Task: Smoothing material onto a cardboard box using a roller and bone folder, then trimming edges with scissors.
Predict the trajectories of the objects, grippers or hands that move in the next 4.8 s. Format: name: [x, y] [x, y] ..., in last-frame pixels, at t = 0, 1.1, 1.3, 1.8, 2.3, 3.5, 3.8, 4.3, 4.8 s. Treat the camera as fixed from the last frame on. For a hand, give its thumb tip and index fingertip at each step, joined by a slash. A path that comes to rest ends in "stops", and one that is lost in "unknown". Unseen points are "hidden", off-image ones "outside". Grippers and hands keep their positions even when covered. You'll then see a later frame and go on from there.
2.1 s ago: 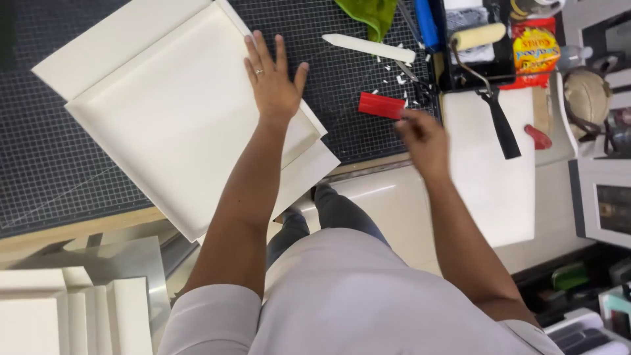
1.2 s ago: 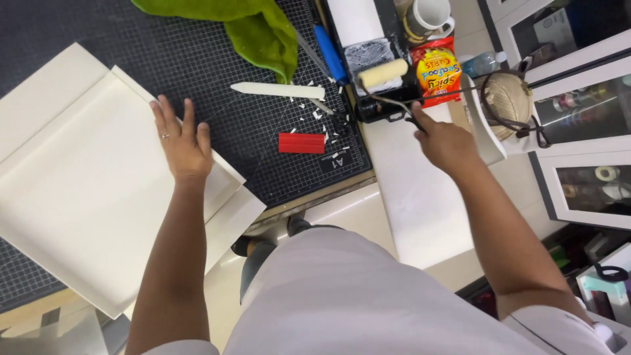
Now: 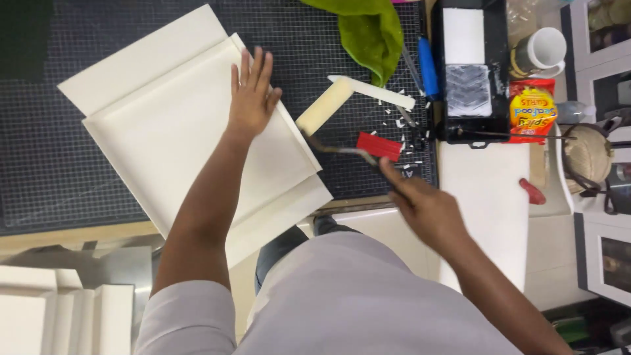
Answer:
paint roller with black handle: [340, 150] [237, 73] [243, 84] [232, 71] [257, 104] [294, 161] [326, 199] [337, 200] [348, 194]
left hand: [280, 87]/[269, 55] outside/[215, 4] outside/[214, 5] outside/[201, 2] outside/[214, 4] [303, 92]/[310, 73] [298, 94]/[307, 75] [297, 102]/[305, 81] [303, 109]/[310, 87]
right hand: [393, 198]/[387, 161] [276, 117]/[271, 84] [284, 125]/[278, 92] [270, 115]/[264, 81] [296, 151]/[290, 117] [335, 211]/[332, 179] [373, 250]/[367, 216] [385, 254]/[380, 218] [390, 249]/[388, 216]

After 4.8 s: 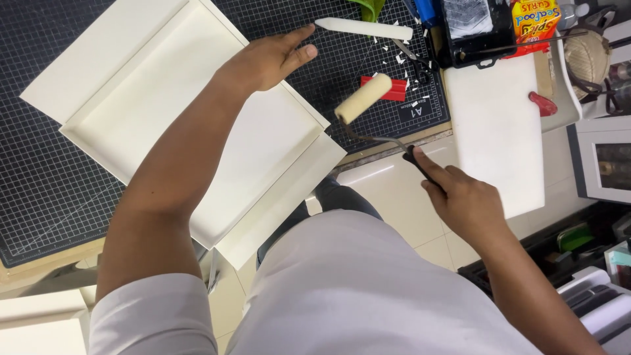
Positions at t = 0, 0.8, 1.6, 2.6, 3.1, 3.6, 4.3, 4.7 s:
white cardboard box with flaps: [193, 122] [196, 117] [196, 117] [193, 136] [190, 140] [190, 142] [191, 148] [202, 157]
paint roller with black handle: [373, 138] [484, 36] [477, 48] stops
white bone folder: [365, 29] [375, 21] [379, 25] [311, 57] [270, 18] [272, 19] [310, 115] [328, 111]
green cloth: [369, 7] [369, 7] outside outside stops
left hand: [313, 47]/[310, 25] [362, 12]/[363, 10] outside [283, 107]/[237, 85] [280, 107]/[238, 83] [281, 110]/[242, 86] [299, 145]/[273, 134] [293, 132]/[250, 123]
right hand: [427, 184]/[419, 151] [504, 91]/[516, 54] [433, 77]/[432, 57] [298, 67]/[285, 58] [257, 20]/[242, 15] [257, 21]/[244, 15] [301, 123]/[285, 115] [324, 113]/[311, 101]

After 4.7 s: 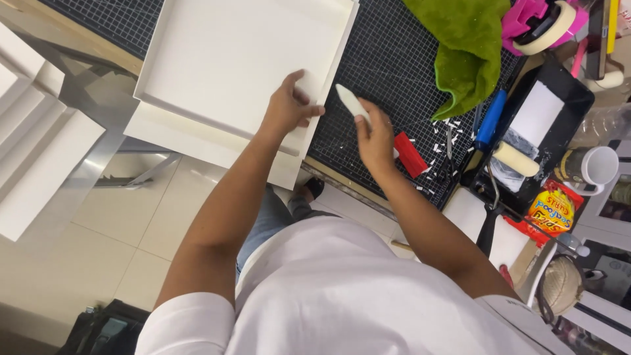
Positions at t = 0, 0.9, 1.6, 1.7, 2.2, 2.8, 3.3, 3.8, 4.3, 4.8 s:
white cardboard box with flaps: [246, 49] [243, 45] [243, 45] [242, 45] [248, 54] [257, 51] stops
white bone folder: [363, 116] [344, 167] [335, 162] [325, 170] [339, 181] [364, 147] [370, 49] [379, 4] outside [480, 42]
green cloth: [463, 39] [463, 39] [463, 39] [463, 39] [463, 39] [463, 39] [463, 39] [463, 39] [451, 5] [443, 18]
left hand: [324, 109]/[300, 73] [294, 105]/[295, 103] [284, 79]/[290, 65] [284, 77]/[289, 65] [323, 108]/[324, 87] [311, 99]/[317, 92] [319, 46]/[319, 37] [322, 41]/[323, 35] [449, 105]/[462, 63] [444, 88]/[440, 90]
right hand: [357, 118]/[358, 101] [340, 165]/[342, 146] [323, 156]/[320, 140] [315, 167]/[311, 152] [340, 167]/[341, 157] [364, 138]/[369, 126] [371, 31]/[369, 29] [376, 12]/outside [481, 15]/outside [467, 50]/[484, 37]

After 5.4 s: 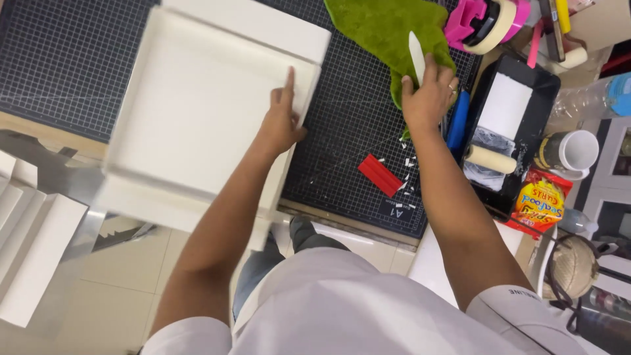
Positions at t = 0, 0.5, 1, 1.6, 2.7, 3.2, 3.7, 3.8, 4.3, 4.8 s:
white cardboard box with flaps: [212, 110] [207, 99] [209, 99] [208, 103] [207, 103] [210, 107] [227, 96] stops
white bone folder: [419, 67] [413, 86] [413, 72] [421, 100] [405, 141] [401, 159] stops
green cloth: [394, 39] [405, 76] [416, 69] [409, 80] [420, 88] stops
left hand: [302, 130]/[287, 69] [281, 174]/[284, 130] [296, 167]/[292, 125] [298, 169]/[293, 140] [289, 163]/[294, 137] [300, 170]/[295, 167] [296, 174]/[291, 172] [296, 173]/[292, 170] [299, 173]/[296, 164] [298, 172]/[290, 170]
right hand: [406, 76]/[430, 55] [349, 106]/[350, 98] [393, 100]/[428, 76] [405, 109]/[420, 109] [400, 156]/[408, 146] [310, 130]/[313, 120] [318, 141]/[319, 133] [318, 141]/[319, 133] [311, 174]/[303, 171] [315, 168]/[303, 166]

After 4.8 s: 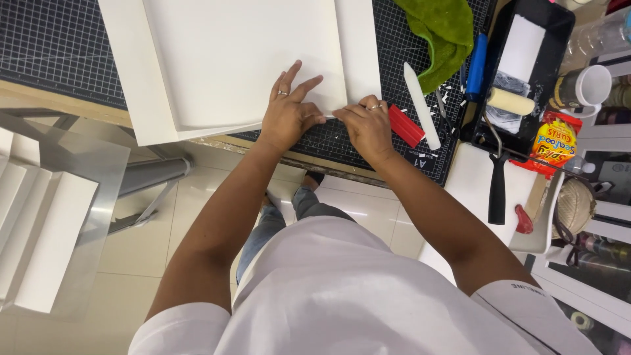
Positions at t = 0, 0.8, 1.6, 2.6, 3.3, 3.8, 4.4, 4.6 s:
white cardboard box with flaps: [246, 39] [244, 50] [240, 58] [232, 66] [230, 56] [235, 53] [241, 42] [242, 35]
left hand: [328, 120]/[318, 119] [295, 125]/[280, 132] [258, 138]/[241, 138] [206, 147]/[189, 145] [203, 127]/[178, 132] [205, 133]/[176, 116] [200, 132]/[184, 116] [200, 127]/[179, 119]
right hand: [345, 114]/[333, 113] [305, 129]/[297, 119] [278, 128]/[272, 128] [224, 138]/[225, 136] [211, 117]/[214, 124] [219, 120]/[216, 119] [328, 105]/[336, 79] [347, 91]/[347, 91]

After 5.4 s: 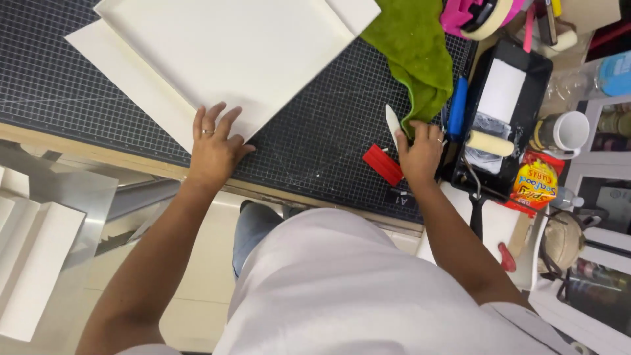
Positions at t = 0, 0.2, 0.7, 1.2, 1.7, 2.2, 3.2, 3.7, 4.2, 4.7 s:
white cardboard box with flaps: [225, 44] [228, 47] [237, 59] [228, 55] [226, 35] [227, 36] [234, 39] [177, 12] [166, 26] [205, 9]
white bone folder: [396, 133] [400, 127] [420, 126] [320, 82] [288, 126] [376, 37] [354, 75] [359, 53] [314, 58] [291, 83]
left hand: [254, 146]/[240, 141] [266, 148]/[245, 140] [229, 102]/[223, 92] [208, 98]/[234, 74] [214, 90]/[231, 72] [222, 96]/[237, 84] outside outside outside [185, 25]/outside
right hand: [396, 132]/[411, 123] [397, 136]/[410, 127] [425, 135]/[426, 127] [325, 102]/[317, 72] [293, 132]/[283, 118] [379, 47]/[384, 18] [341, 81]/[362, 53] [354, 70]/[360, 39] [322, 74]/[318, 49] [302, 100]/[295, 75]

